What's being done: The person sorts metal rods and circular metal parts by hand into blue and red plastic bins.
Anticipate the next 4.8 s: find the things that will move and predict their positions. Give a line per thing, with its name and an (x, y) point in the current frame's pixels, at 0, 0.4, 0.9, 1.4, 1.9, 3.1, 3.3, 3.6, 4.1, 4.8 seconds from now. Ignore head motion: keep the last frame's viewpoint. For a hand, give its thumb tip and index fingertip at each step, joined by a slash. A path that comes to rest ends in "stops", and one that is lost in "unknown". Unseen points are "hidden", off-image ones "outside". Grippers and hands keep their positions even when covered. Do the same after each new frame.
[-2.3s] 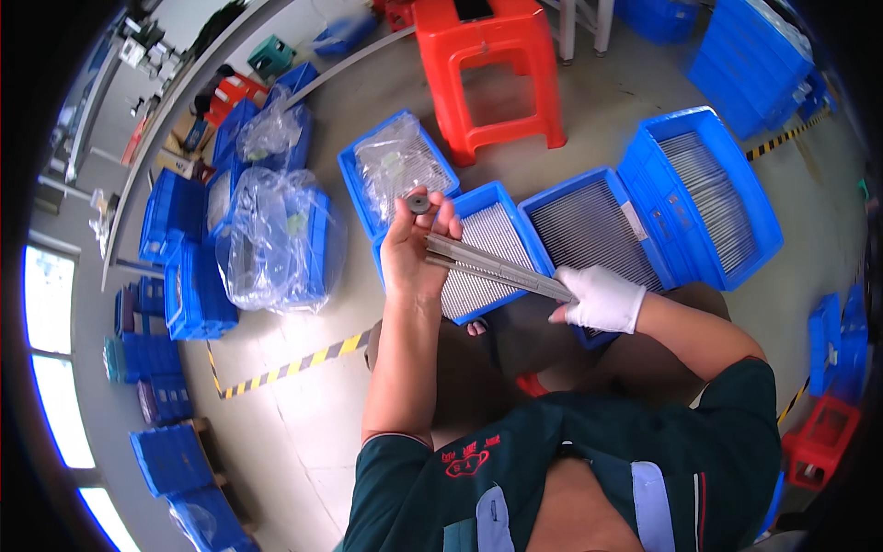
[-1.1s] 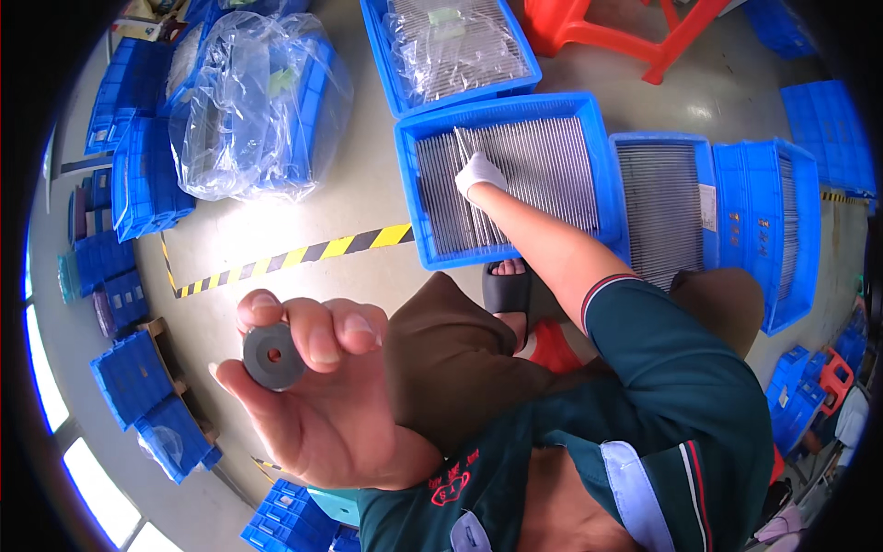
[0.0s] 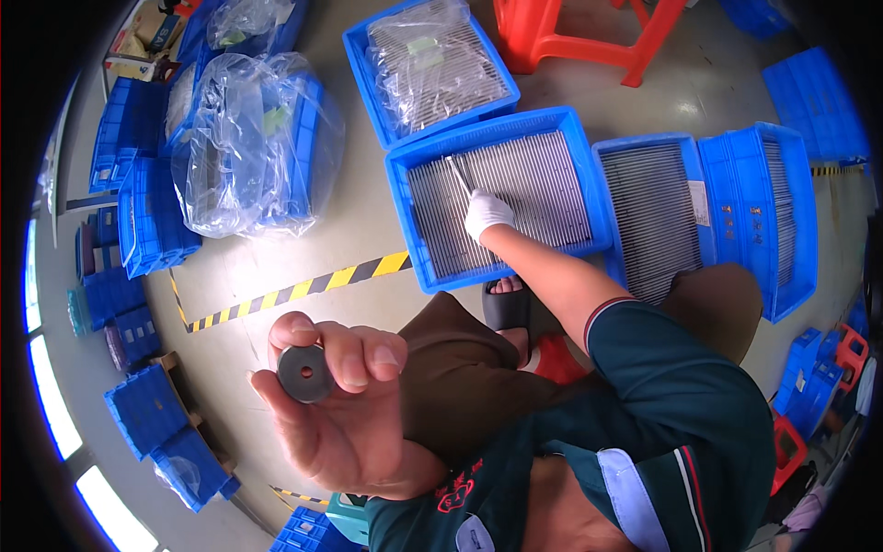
round metal ring gauge: (305, 373) (317, 356) (573, 232) (715, 188) (735, 194) (643, 163) (640, 171) (664, 202) (657, 206) (648, 181)
bunch of steel rods: hidden hidden hidden (646, 287) (639, 279) (760, 208) (758, 205) (728, 213) (709, 206) (706, 219)
left hand: (241, 381)/(289, 328) (247, 366)/(301, 308) (527, 193)/(597, 172) (714, 157)/(727, 171) (735, 164)/(747, 181) (638, 126)/(650, 136) (641, 146)/(647, 156) (667, 175)/(669, 191) (665, 223)/(661, 189) (657, 173)/(643, 171)
right hand: (476, 211)/(478, 206) (474, 210)/(476, 216) (632, 191)/(627, 184) (679, 277)/(677, 270) (679, 271)/(674, 263) (762, 255)/(753, 256) (759, 260)/(754, 262) (750, 264)/(754, 266) (736, 258)/(742, 253) (738, 262)/(749, 265)

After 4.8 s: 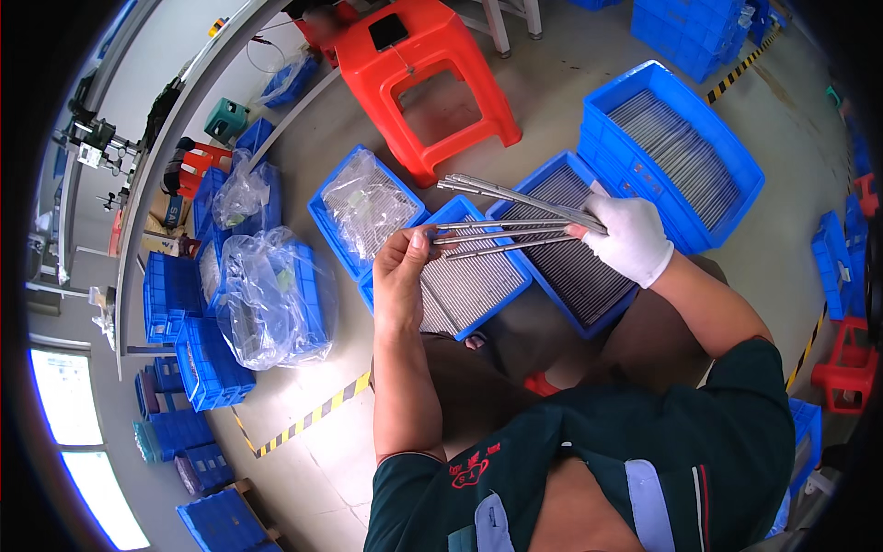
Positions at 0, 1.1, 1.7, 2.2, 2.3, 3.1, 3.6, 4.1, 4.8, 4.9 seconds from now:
round metal ring gauge: (429, 235) (437, 227) (426, 237) (408, 242) (418, 235) (418, 246) (438, 247) (440, 239) (379, 225) hidden
bunch of steel rods: (519, 221) (511, 233) (512, 250) (515, 258) (513, 261) (506, 278) (506, 272) (506, 293) (509, 270) (517, 230)
left hand: (416, 230)/(435, 228) (433, 236)/(437, 230) (419, 229)/(432, 225) (413, 240)/(417, 229) (416, 235)/(423, 226) (416, 249)/(418, 232) (440, 250)/(441, 236) (436, 239)/(444, 229) (373, 224)/(382, 217) (416, 230)/(426, 224)
right hand: (575, 229)/(593, 222) (569, 236)/(589, 230) (558, 256)/(567, 260) (561, 261)/(574, 284) (558, 269)/(570, 291) (558, 290)/(569, 314) (551, 285)/(572, 287) (549, 305)/(570, 322) (565, 300)/(583, 313) (560, 284)/(579, 296)

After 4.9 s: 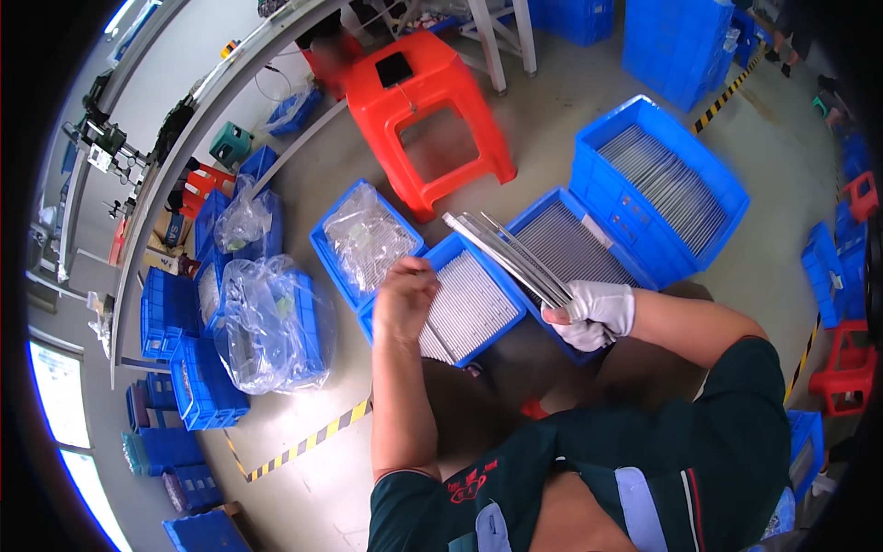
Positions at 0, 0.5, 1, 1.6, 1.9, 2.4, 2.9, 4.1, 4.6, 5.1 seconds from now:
round metal ring gauge: hidden hidden hidden hidden (439, 242) (444, 256) (428, 258) (439, 269) (415, 262) (428, 274)
bunch of steel rods: (513, 262) (524, 285) (496, 270) (541, 175) (523, 222) (517, 227) (509, 240) (508, 261) (505, 266) (504, 292)
left hand: (419, 262)/(429, 257) (516, 273)/(512, 270) (513, 278)/(515, 264) (439, 249)/(446, 241) (422, 243)/(442, 234) (451, 260)/(454, 246) (423, 255)/(430, 252) (435, 265)/(438, 261) (415, 258)/(422, 253) (433, 281)/(436, 263)
right hand: (553, 311)/(570, 323) (540, 273)/(527, 287) (517, 322)/(515, 340) (572, 223)/(574, 232) (569, 251)/(577, 246) (568, 252)/(581, 241) (562, 257)/(583, 250) (561, 268)/(584, 264) (559, 273)/(563, 278) (551, 299)/(560, 308)

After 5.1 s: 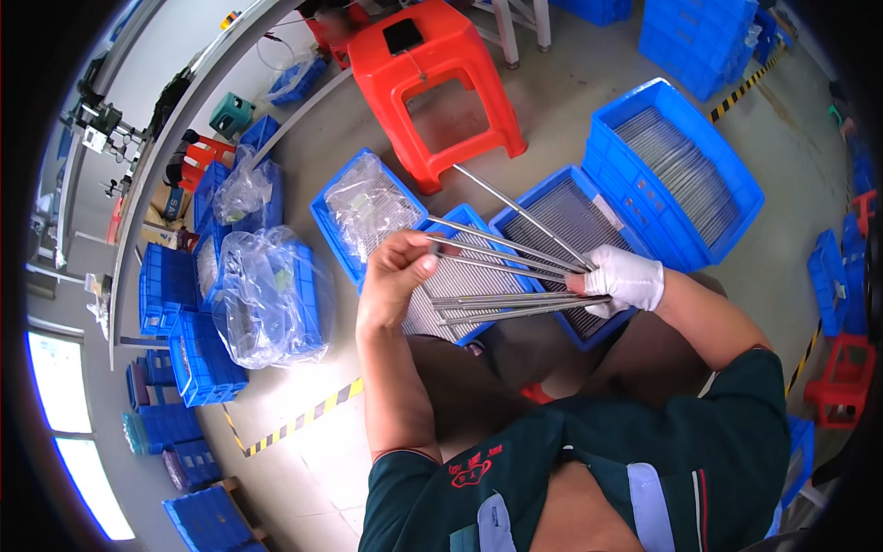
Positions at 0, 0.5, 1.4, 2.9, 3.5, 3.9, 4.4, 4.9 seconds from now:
round metal ring gauge: (433, 250) (420, 251) (423, 254) (414, 235) (328, 288) (298, 347) (296, 355) (297, 364)
bunch of steel rods: (513, 272) (508, 279) (511, 288) (491, 280) (442, 252) (448, 296) (450, 294) (456, 296)
left hand: (438, 258)/(441, 238) (422, 253)/(426, 239) (420, 252)/(427, 244) (393, 233)/(417, 226) (303, 290)/(322, 273) (267, 357)/(291, 323) (271, 362)/(294, 337) (265, 369)/(292, 340)
right hand: (563, 282)/(571, 291) (562, 285)/(571, 295) (565, 296)/(578, 302) (550, 337)/(561, 320) (401, 244)/(420, 252) (422, 284)/(440, 281) (449, 293)/(454, 285) (459, 296)/(461, 294)

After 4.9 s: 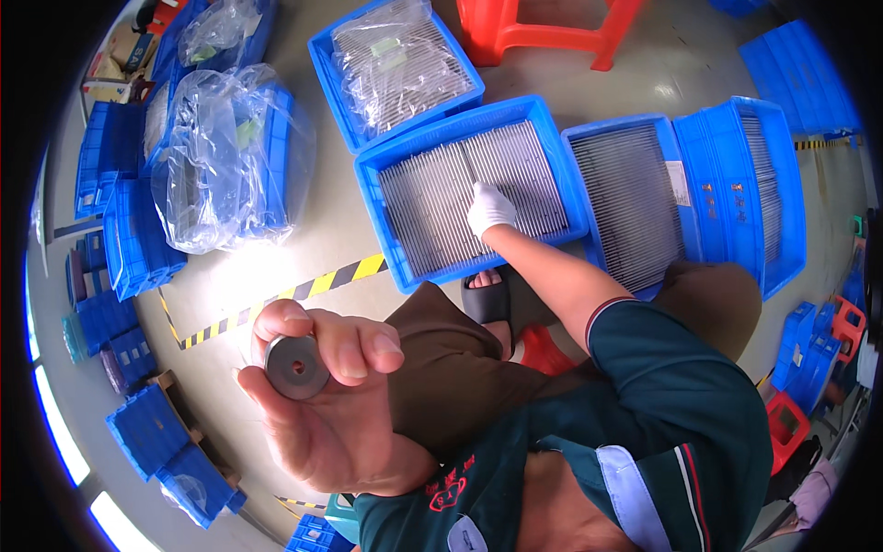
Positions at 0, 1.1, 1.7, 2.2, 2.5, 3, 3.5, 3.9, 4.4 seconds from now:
round metal ring gauge: (297, 367) (627, 171) (638, 186) (632, 199) (631, 188) (599, 151) (593, 144) (633, 183) (632, 198)
bunch of steel rods: hidden (632, 272) (633, 268) (639, 267) (653, 266) (672, 229) (713, 178) (717, 192) (694, 197)
left hand: (223, 373)/(284, 312) (617, 136)/(642, 144) (637, 158)/(647, 154) (615, 163)/(650, 166) (611, 152)/(652, 158) (579, 115)/(616, 131) (574, 113)/(601, 123) (631, 153)/(642, 169) (641, 203)/(634, 179)
right hand: (480, 197)/(482, 195) (666, 251)/(664, 243) (657, 240)/(657, 239) (671, 255)/(666, 253) (691, 255)/(688, 251) (697, 230)/(696, 225) (728, 227)/(721, 231) (733, 252)/(739, 249) (720, 252)/(732, 248)

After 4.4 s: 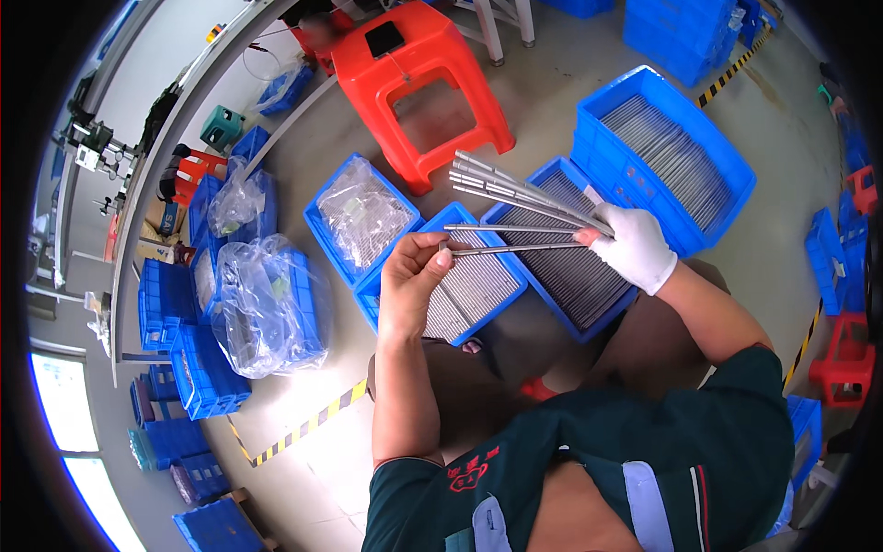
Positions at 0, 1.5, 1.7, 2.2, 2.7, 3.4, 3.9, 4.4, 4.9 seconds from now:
round metal ring gauge: (444, 248) (442, 246) (421, 241) (435, 241) (427, 244) (425, 246) (408, 244) (430, 245) (428, 251)
bunch of steel rods: (527, 215) (518, 228) (518, 227) (512, 250) (508, 251) (504, 259) (504, 264) stops
left hand: (444, 249)/(446, 237) (442, 246)/(443, 235) (416, 237)/(417, 230) (429, 241)/(436, 225) (426, 246)/(433, 230) (420, 245)/(431, 232) (412, 244)/(414, 231) (430, 247)/(431, 233) (431, 244)/(436, 243)
right hand: (579, 237)/(598, 226) (573, 247)/(590, 239) (573, 247)/(583, 239) (565, 268)/(570, 271) (562, 271)/(568, 273) (558, 275)/(566, 282) (561, 277)/(570, 277) (557, 284)/(565, 285) (561, 278)/(584, 276)

